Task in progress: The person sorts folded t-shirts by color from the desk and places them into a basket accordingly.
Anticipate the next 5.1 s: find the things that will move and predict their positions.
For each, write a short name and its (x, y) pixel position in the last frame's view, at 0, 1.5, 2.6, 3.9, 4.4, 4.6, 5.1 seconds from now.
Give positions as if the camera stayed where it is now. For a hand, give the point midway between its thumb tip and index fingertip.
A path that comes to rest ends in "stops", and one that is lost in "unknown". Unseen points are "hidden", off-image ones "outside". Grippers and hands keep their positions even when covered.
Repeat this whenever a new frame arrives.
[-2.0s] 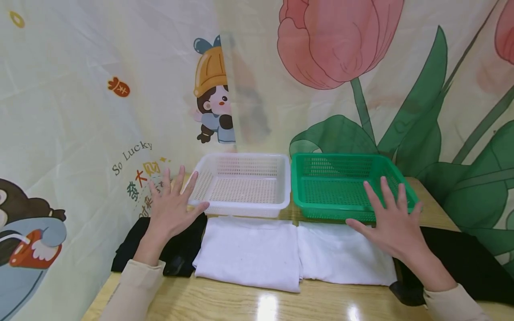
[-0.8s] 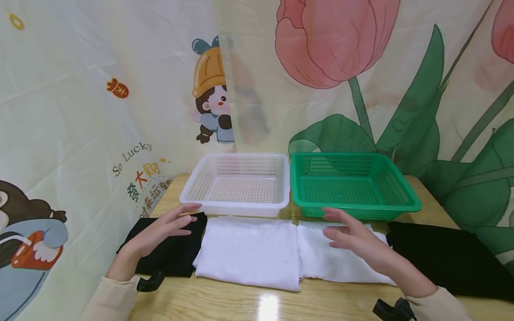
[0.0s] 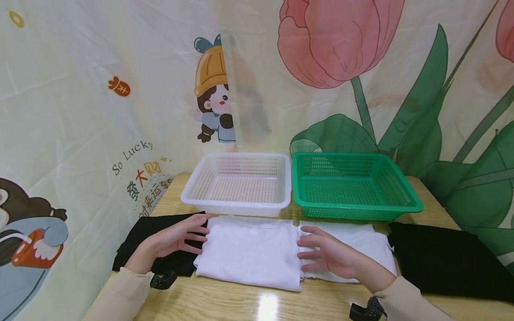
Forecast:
larger folded white t-shirt: (250, 252) (250, 252) (250, 256) (234, 237) (234, 201) (236, 187) (238, 175)
left hand: (204, 217) (218, 233) (224, 241) (204, 220) (202, 186) (207, 173) (208, 162)
right hand: (301, 235) (282, 236) (274, 244) (264, 221) (264, 185) (264, 173) (263, 164)

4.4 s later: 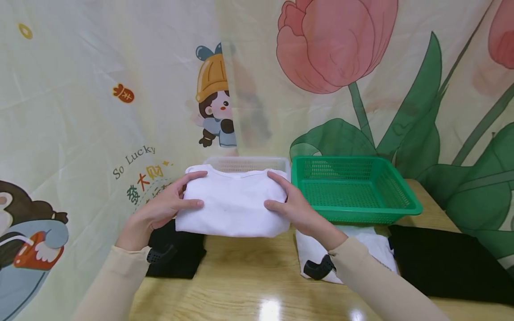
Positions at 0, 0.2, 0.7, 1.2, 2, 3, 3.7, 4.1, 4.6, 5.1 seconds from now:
larger folded white t-shirt: (234, 202) (236, 190) (238, 178) (238, 182) (238, 189) stops
left hand: (204, 189) (208, 176) (209, 165) (214, 171) (219, 180) (218, 173) (243, 179) (265, 204) (286, 233) (295, 242)
right hand: (264, 188) (264, 176) (263, 168) (262, 173) (258, 183) (267, 172) (331, 178) (367, 200) (386, 227) (384, 238)

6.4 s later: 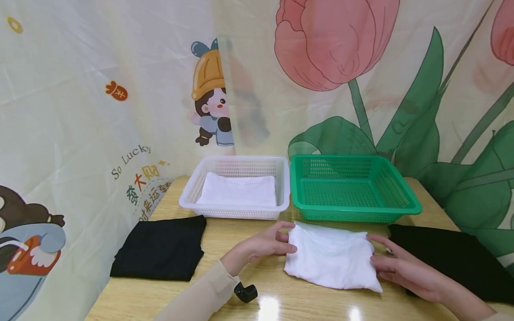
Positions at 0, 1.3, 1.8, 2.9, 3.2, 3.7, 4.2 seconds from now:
smaller folded white t-shirt: (332, 256) (323, 255) (314, 253) (253, 230) (243, 204) (237, 182) (235, 180)
left hand: (294, 239) (296, 241) (286, 241) (227, 213) (216, 191) (212, 173) (214, 174)
right hand: (370, 249) (345, 248) (336, 247) (280, 220) (269, 196) (259, 175) (256, 176)

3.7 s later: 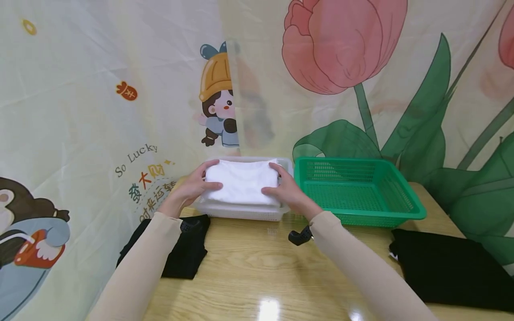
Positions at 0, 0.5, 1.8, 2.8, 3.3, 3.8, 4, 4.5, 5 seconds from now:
left hand: (218, 173) (219, 174) (221, 183) (218, 179) (197, 175) (164, 194) (153, 204) (145, 225) (148, 234)
right hand: (263, 177) (260, 177) (259, 187) (258, 178) (255, 177) (254, 196) (250, 208) (238, 231) (232, 242)

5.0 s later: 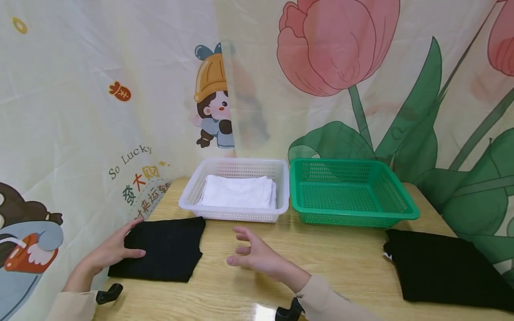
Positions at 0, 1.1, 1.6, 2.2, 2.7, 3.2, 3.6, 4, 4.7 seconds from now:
folded black t-shirt: (158, 250) (181, 252) (182, 252) (194, 251) (215, 251) (249, 253) (289, 257) (322, 254) (359, 219)
left hand: (141, 236) (158, 241) (159, 247) (171, 245) (191, 242) (225, 242) (261, 242) (290, 238) (325, 204)
right hand: (227, 244) (220, 247) (216, 241) (217, 241) (235, 239) (271, 241) (310, 244) (346, 242) (389, 204)

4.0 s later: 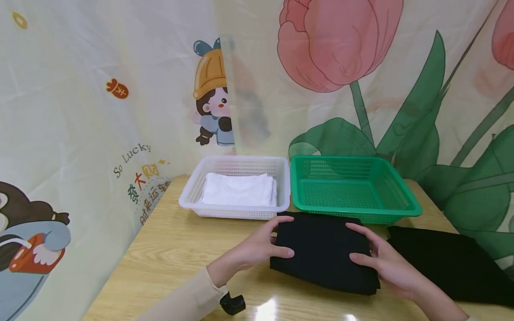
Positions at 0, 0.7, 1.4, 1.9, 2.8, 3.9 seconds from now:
folded black t-shirt: (324, 252) (361, 217) (356, 184) (350, 185) (346, 189) (343, 190)
left hand: (292, 236) (327, 202) (326, 176) (325, 177) (324, 181) (329, 175)
right hand: (348, 239) (391, 202) (378, 171) (370, 175) (365, 182) (393, 171)

